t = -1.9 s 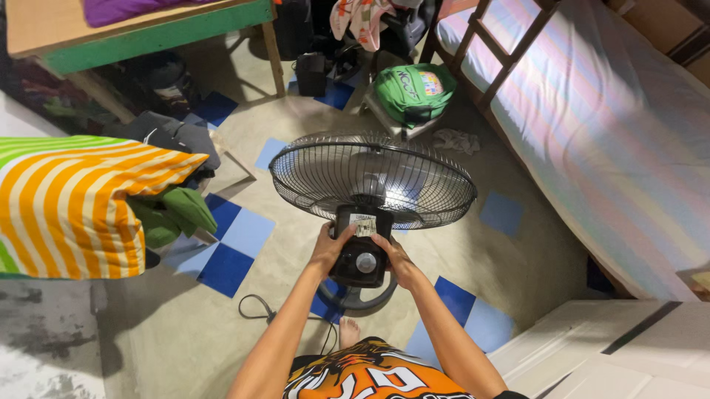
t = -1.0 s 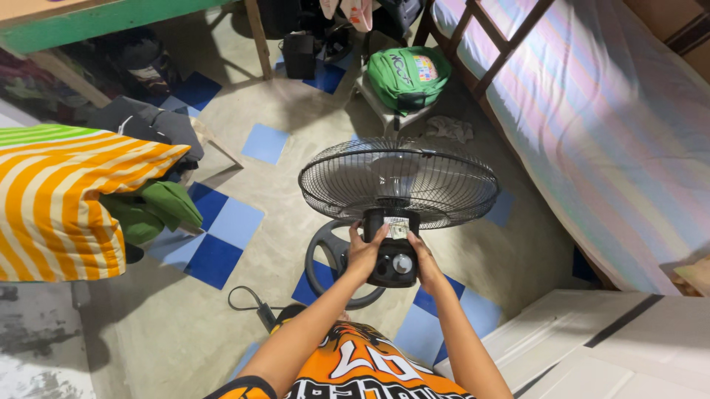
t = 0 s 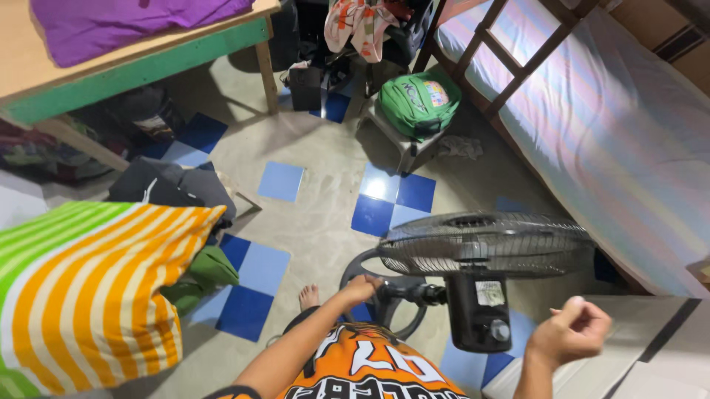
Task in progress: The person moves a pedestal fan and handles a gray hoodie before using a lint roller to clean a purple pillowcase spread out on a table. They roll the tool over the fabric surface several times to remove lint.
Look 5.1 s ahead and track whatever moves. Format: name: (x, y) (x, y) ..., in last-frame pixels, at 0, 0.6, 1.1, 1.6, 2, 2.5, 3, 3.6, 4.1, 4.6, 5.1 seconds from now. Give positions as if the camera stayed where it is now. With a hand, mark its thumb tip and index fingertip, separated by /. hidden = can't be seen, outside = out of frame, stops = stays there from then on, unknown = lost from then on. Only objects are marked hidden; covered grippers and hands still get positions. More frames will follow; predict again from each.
black pedestal fan: (472, 266) (473, 384) stops
left hand: (384, 281)/(378, 294) (300, 257)/(303, 256) (326, 210)/(327, 214) (327, 135)/(329, 141) (313, 100)/(315, 107) outside/(328, 2) outside outside outside outside outside
right hand: (574, 300)/(571, 304) (447, 272)/(446, 276) (452, 188)/(450, 189) (459, 34)/(459, 36) outside outside outside outside outside outside outside

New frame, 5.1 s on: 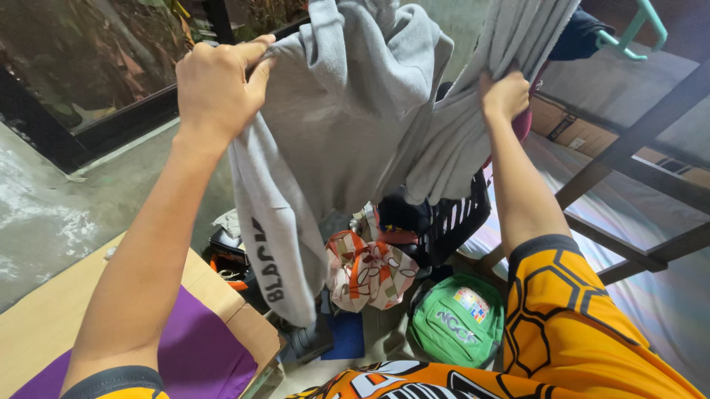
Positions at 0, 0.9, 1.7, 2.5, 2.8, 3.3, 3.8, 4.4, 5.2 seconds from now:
gray hoodie with BLACK lettering: (333, 139) (335, 149) (319, 163) (308, 184) stops
plain gray garment: (488, 94) (489, 120) (468, 140) stops
left hand: (269, 63)/(269, 45) (264, 96)/(263, 72) (227, 143)/(212, 125) (204, 182)/(203, 168) (225, 210)/(222, 198) (321, 277)/(315, 261) (413, 309)/(403, 288) outside outside
right hand: (485, 70)/(509, 77) (508, 81)/(512, 60) (433, 107)/(402, 106) (421, 174)/(396, 174) (424, 208)/(402, 208) (498, 312)/(478, 302) outside unknown

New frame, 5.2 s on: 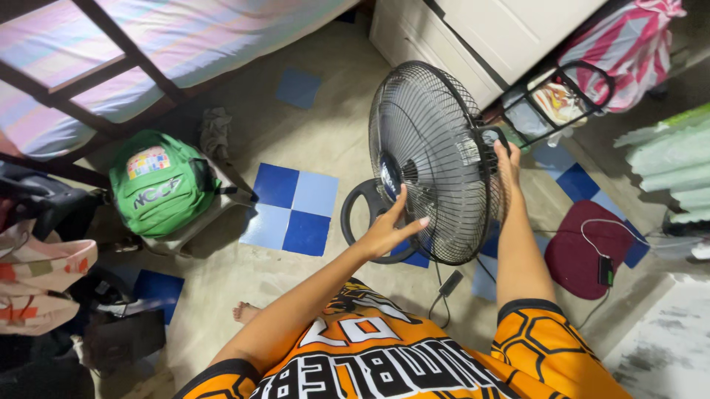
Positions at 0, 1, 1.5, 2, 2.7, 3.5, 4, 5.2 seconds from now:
black pedestal fan: (438, 168) (442, 158) (433, 165) (430, 203) (453, 231) (487, 251) (526, 237) (526, 237)
left hand: (425, 223)/(401, 184) (424, 208)/(401, 174) (402, 195)/(386, 180) (390, 184)/(377, 169) (390, 202)/(369, 185) (381, 217)/(357, 210) (379, 226)/(351, 220) (253, 307)/(242, 292)
right hand: (497, 138)/(502, 137) (499, 142)/(514, 148) (499, 138)/(507, 152) (520, 178)/(483, 181) (503, 177)/(470, 175) (475, 184)/(444, 194) (489, 193)/(462, 200) (415, 197)/(399, 189)

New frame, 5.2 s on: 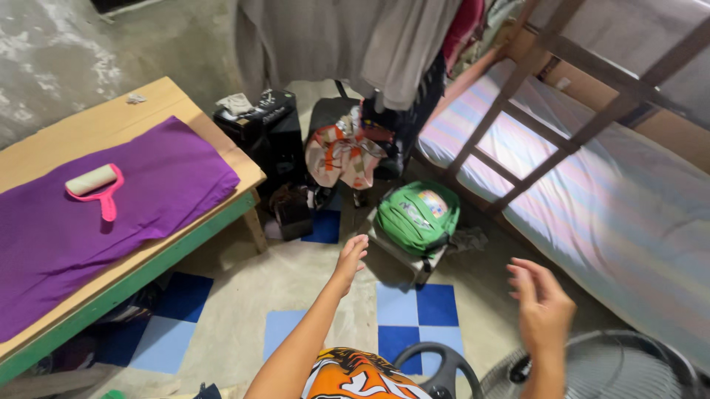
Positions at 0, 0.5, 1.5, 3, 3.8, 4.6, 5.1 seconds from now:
pink lint roller: (98, 187) (98, 187) (98, 187) (129, 105) (123, 92) (80, 111) (37, 152)
purple pillowcase: (105, 216) (105, 216) (105, 216) (105, 216) (105, 216) (105, 216) (94, 191)
left hand: (363, 241)/(364, 237) (318, 215)/(323, 215) (192, 230)/(205, 235) (235, 215)/(195, 194) (234, 212)/(194, 190) (150, 237)/(123, 245) (103, 243)/(95, 238)
right hand: (521, 270)/(516, 261) (420, 182)/(415, 174) (223, 191)/(225, 184) (216, 161)/(222, 159) (220, 144)/(227, 141) (197, 160)/(206, 161) (173, 199)/(185, 200)

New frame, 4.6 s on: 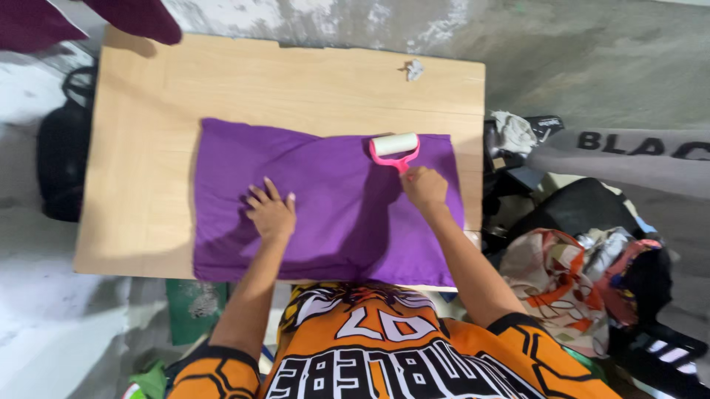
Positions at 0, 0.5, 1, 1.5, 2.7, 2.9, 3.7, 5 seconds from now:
pink lint roller: (396, 154) (337, 169) (306, 204) (305, 153) (454, 235) (396, 235) (328, 241) (361, 245)
purple pillowcase: (327, 205) (323, 212) (320, 209) (322, 199) (313, 187) (314, 188) (316, 190) (307, 194)
left hand: (291, 194)/(264, 177) (249, 153)/(246, 138) (234, 133)/(232, 132) (289, 209)/(270, 170) (220, 223)/(181, 210) (223, 224)/(184, 211) (215, 227)/(192, 210) (210, 265)/(207, 224)
right hand: (401, 174)/(407, 178) (345, 196)/(353, 204) (319, 229)/(326, 241) (327, 192)/(330, 188) (496, 232)/(496, 234) (433, 225)/(433, 226) (366, 228)/(367, 229) (403, 245)/(406, 246)

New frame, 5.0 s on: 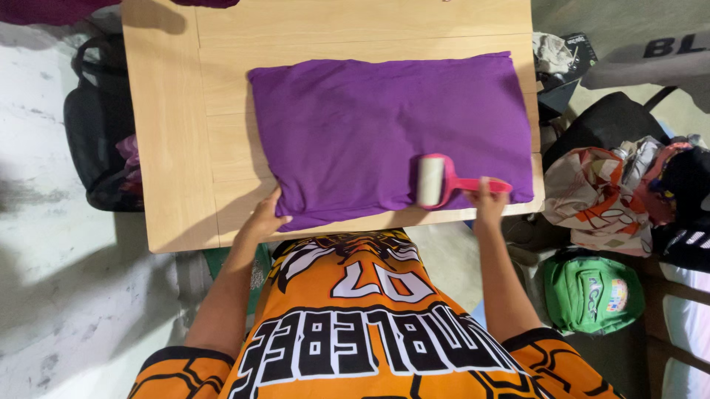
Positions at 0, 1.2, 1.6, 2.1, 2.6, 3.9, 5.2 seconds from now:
pink lint roller: (446, 182) (329, 178) (362, 179) (321, 215) (371, 184) (319, 188) (362, 171)
left hand: (295, 219)/(283, 180) (278, 201)/(276, 202) (273, 203)/(271, 205) (284, 213)/(271, 193) (274, 203)/(278, 194) (287, 191)/(283, 178) (307, 184)/(286, 169)
right hand: (485, 178)/(485, 180) (350, 171)/(358, 175) (392, 174)/(399, 175) (348, 210)/(345, 204) (396, 188)/(397, 186) (340, 180)/(346, 182) (395, 160)/(392, 158)

